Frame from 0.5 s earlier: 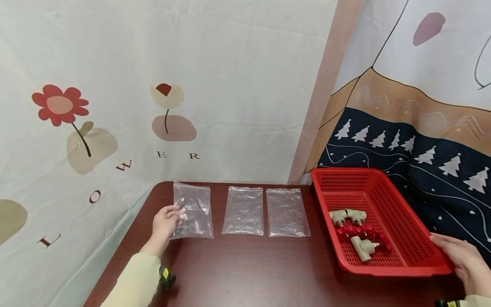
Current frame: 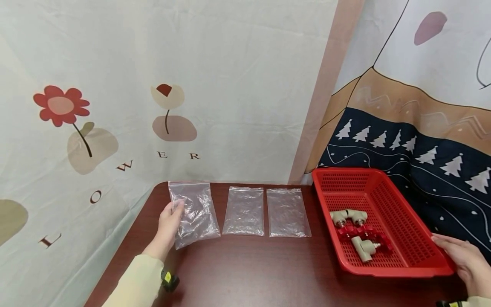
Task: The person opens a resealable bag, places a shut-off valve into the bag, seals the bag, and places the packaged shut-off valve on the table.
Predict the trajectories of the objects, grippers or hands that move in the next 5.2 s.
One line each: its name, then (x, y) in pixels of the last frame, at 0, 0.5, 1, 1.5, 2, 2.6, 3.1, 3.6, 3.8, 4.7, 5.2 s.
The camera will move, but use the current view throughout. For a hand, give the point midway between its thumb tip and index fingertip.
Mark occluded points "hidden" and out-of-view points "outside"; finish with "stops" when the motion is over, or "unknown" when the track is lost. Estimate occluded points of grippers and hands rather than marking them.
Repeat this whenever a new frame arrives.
clear resealable plastic bag: (194, 214) (197, 210) (204, 208) (210, 205) (225, 206) (234, 214) (237, 220) (238, 222) (238, 223) (239, 227) (243, 227)
left hand: (176, 203) (184, 199) (191, 200) (194, 201) (209, 207) (223, 216) (235, 222) (239, 227) (240, 229) (238, 235) (240, 235)

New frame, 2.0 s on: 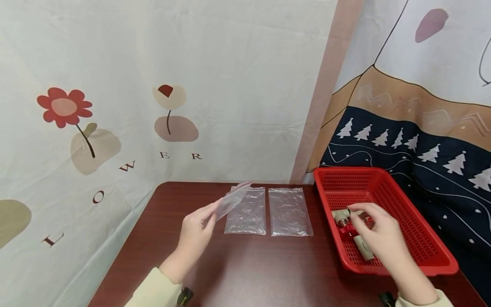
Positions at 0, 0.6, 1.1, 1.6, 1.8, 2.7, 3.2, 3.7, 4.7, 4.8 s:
clear resealable plastic bag: (226, 206) (236, 213) (239, 219) (240, 221) (239, 222) (241, 226) (245, 227) (250, 235) stops
left hand: (211, 207) (225, 215) (236, 221) (241, 227) (241, 229) (240, 234) (241, 234) (244, 233) (254, 249) (253, 248)
right hand: (344, 211) (278, 229) (265, 216) (265, 218) (265, 219) (264, 225) (265, 227) (261, 230) (254, 238) (254, 238)

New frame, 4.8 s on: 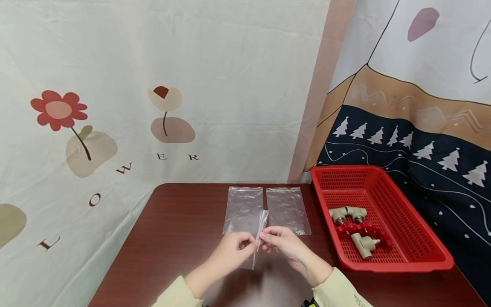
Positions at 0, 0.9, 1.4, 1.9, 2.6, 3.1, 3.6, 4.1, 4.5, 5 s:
clear resealable plastic bag: (249, 239) (246, 222) (245, 224) (246, 222) (245, 233) (242, 239) (244, 239) (244, 237) (245, 240) (241, 241)
left hand: (251, 248) (247, 246) (247, 242) (247, 245) (242, 249) (242, 250) (232, 240) (241, 246) stops
right hand: (252, 237) (252, 235) (250, 235) (251, 235) (253, 242) (253, 245) (264, 246) (249, 241) (257, 243) (257, 244)

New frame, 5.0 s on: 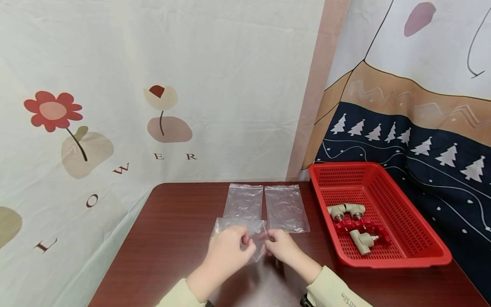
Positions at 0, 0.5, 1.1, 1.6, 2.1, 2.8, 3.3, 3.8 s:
clear resealable plastic bag: (240, 240) (241, 246) stops
left hand: (240, 245) (241, 222) (239, 226) (238, 225) stops
right hand: (256, 242) (256, 244) (255, 246) (261, 235) (249, 246) (246, 250) (255, 243) (316, 196)

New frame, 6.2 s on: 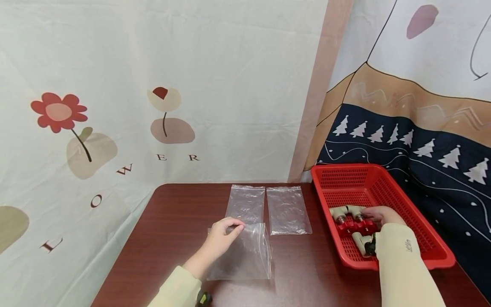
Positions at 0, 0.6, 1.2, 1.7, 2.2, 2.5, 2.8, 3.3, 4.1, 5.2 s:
beige shut-off valve with red handle: (357, 217) (356, 215) (355, 213) (360, 210) (372, 193) (370, 185) (359, 182) (338, 186) (305, 218) (284, 239)

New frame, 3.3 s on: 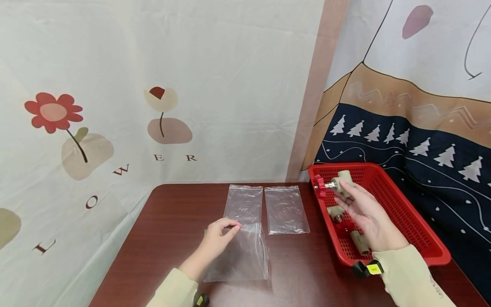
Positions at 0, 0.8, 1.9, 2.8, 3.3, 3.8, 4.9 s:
clear resealable plastic bag: (237, 253) (238, 252) (240, 250) (245, 250) (248, 252) (246, 249) (245, 248)
beige shut-off valve with red handle: (336, 185) (303, 217) (283, 239) (279, 238) (269, 240) (265, 246) (253, 251)
left hand: (234, 228) (233, 227) (233, 225) (237, 227) (240, 229) (242, 228) (245, 230)
right hand: (334, 181) (303, 212) (281, 236) (278, 235) (270, 236) (262, 243) (253, 247)

